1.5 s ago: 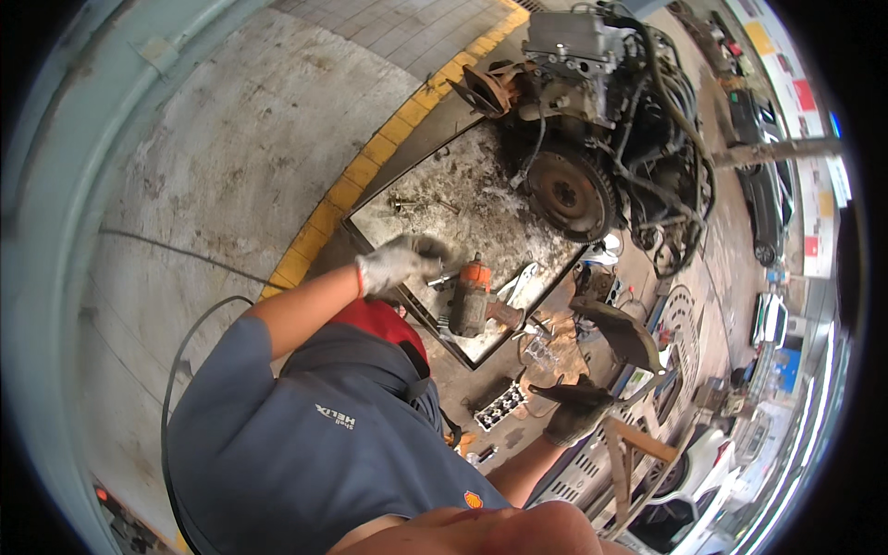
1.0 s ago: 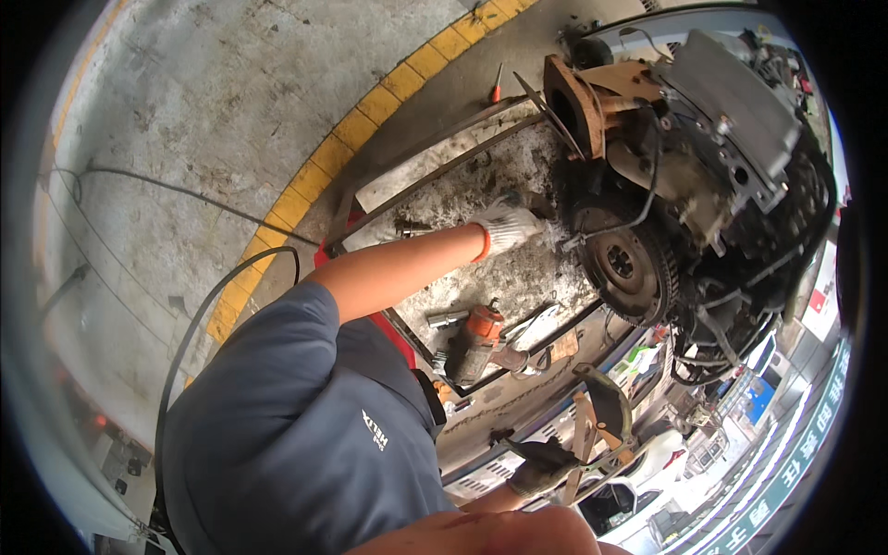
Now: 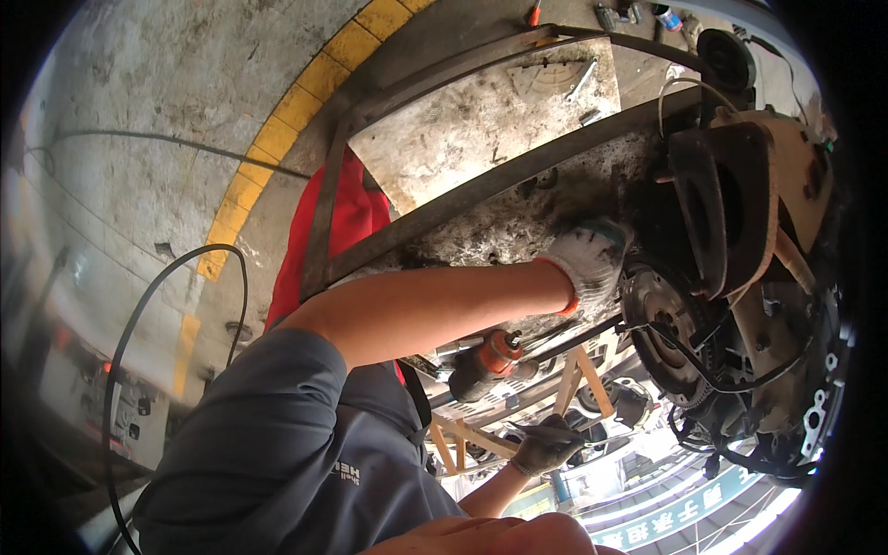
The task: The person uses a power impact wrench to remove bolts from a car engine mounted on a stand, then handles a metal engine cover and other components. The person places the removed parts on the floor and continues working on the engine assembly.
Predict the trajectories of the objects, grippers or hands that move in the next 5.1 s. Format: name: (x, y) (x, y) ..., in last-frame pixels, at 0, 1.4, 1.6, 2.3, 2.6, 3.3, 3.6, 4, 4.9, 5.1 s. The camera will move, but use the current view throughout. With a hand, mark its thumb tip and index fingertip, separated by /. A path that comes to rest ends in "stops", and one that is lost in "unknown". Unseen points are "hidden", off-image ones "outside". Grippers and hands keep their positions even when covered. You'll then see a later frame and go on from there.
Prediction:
U-shaped metal engine cover plate: (629, 408) (583, 400) (581, 396) (572, 366) (563, 363) (588, 360) (604, 372) (607, 365) (597, 357) (594, 353)
left hand: (602, 273)/(609, 246) (703, 358)/(721, 338) (732, 342)/(729, 294) (759, 325)/(764, 289) (762, 306)/(764, 257) (755, 266)/(749, 212) (741, 241)/(728, 199) (746, 244)/(738, 200) (720, 275)/(715, 246) (709, 293)/(714, 255)
right hand: (581, 443)/(570, 435) (536, 427)/(534, 411) (535, 424)/(541, 405) (534, 408)/(537, 388) (532, 405)/(532, 388) (545, 401)/(547, 392) (557, 403)/(552, 404) (556, 394)/(556, 391) (556, 397)/(556, 395) (555, 394)/(559, 387)

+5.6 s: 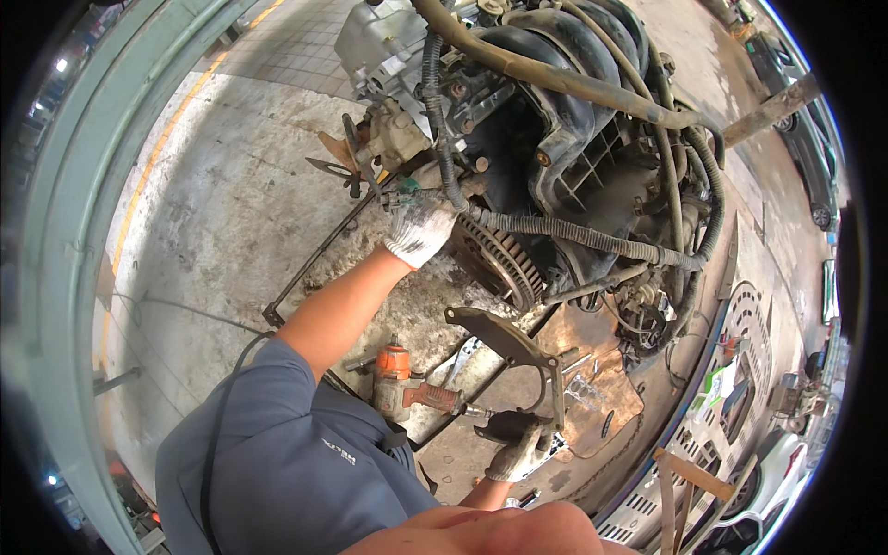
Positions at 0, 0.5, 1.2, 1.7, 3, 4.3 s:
U-shaped metal engine cover plate: (541, 361) (535, 358) (539, 368) (535, 374) (549, 389) (415, 550)
left hand: (447, 213)/(449, 208) (449, 213)/(451, 205) (441, 204)/(455, 186) (448, 199)/(445, 195) (444, 179)/(442, 169) (499, 83)/(477, 66)
right hand: (536, 424)/(537, 419) (530, 420)/(535, 415) (535, 426)/(532, 413) (535, 434)/(538, 422) (532, 453)/(532, 450) (378, 551)/(386, 548)

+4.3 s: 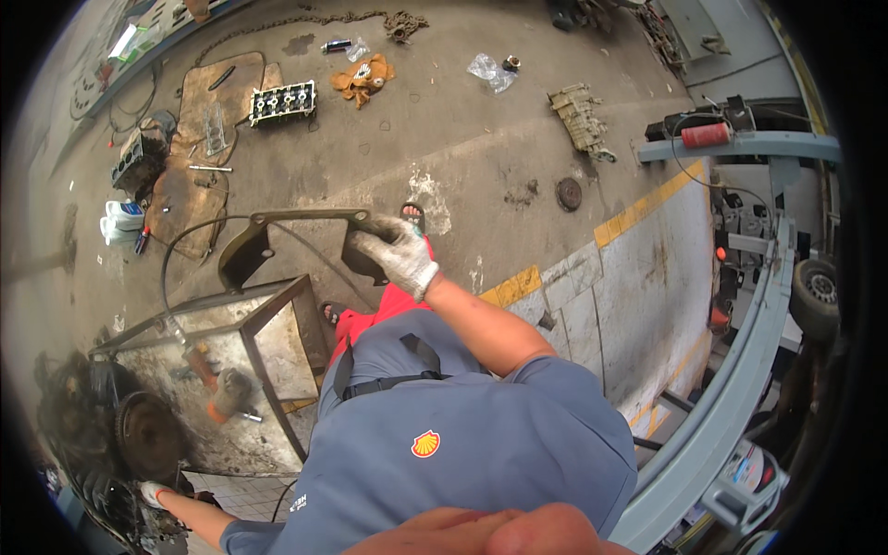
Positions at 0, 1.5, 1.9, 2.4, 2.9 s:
U-shaped metal engine cover plate: (305, 215) (136, 283) (120, 254) (126, 253) (112, 313)
left hand: (136, 477)/(147, 487) (139, 472)/(149, 469) (148, 478)/(158, 477) (152, 474)/(163, 475) (185, 460)/(196, 458)
right hand: (356, 241)/(352, 229) (203, 223)/(202, 213) (182, 203)/(184, 198) (180, 200)/(183, 188) (149, 244)/(154, 231)

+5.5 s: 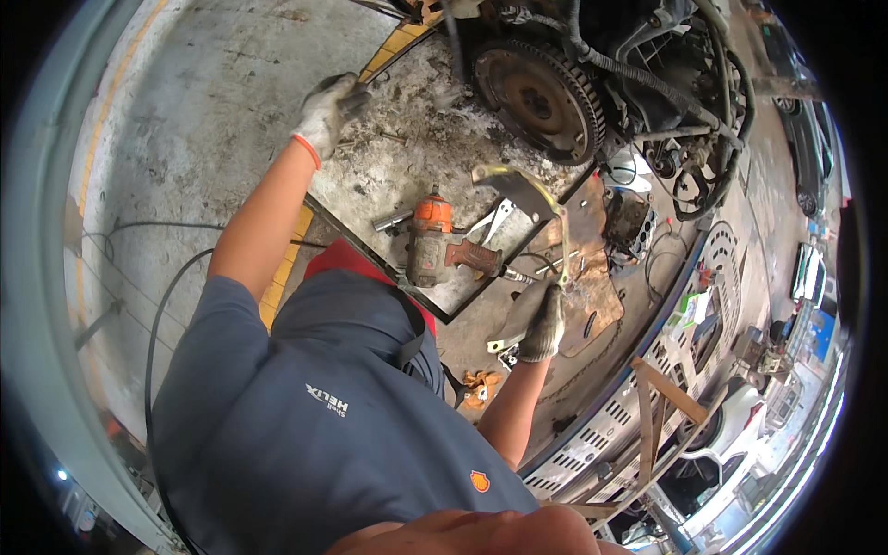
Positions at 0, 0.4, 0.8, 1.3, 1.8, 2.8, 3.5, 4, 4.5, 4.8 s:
U-shaped metal engine cover plate: (552, 208) (489, 164) (418, 151) stops
left hand: (355, 75)/(363, 78) (407, 88)/(407, 88) (477, 103)/(479, 103) (514, 105)/(520, 109) (513, 99)/(521, 103) (506, 92)/(506, 90) (513, 91)/(516, 86) (499, 86)/(501, 84) (494, 86)/(497, 78) (503, 91)/(509, 88)
right hand: (558, 284)/(546, 273) (519, 229)/(514, 223) (538, 249)/(543, 249) (617, 196)/(621, 194) (602, 180)/(604, 173) (536, 161)/(527, 154) (526, 176)/(523, 174) (504, 123)/(497, 119) (511, 126)/(495, 115) (517, 129)/(499, 119)

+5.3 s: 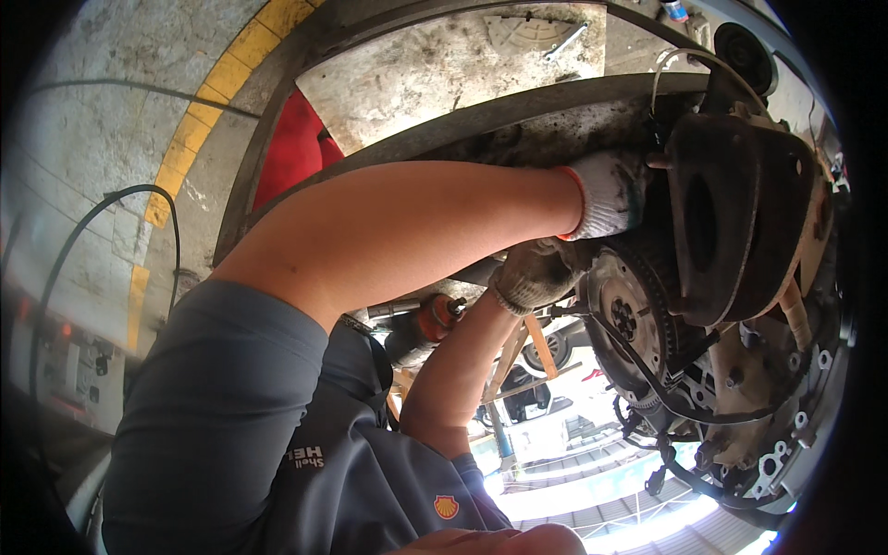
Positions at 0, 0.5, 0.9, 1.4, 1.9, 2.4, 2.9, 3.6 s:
left hand: (621, 192)/(624, 179) (614, 204)/(616, 197) (621, 178)/(620, 165) (624, 192)/(634, 190) (629, 191)/(642, 189) (643, 190)/(659, 199) (613, 201)/(626, 196) (628, 200)/(629, 201)
right hand: (572, 242)/(571, 226) (584, 257)/(580, 255) (582, 254)/(577, 239) (566, 237)/(567, 219) (583, 248)/(581, 251) (578, 245)/(579, 258) (570, 250)/(570, 265) (589, 245)/(584, 252)

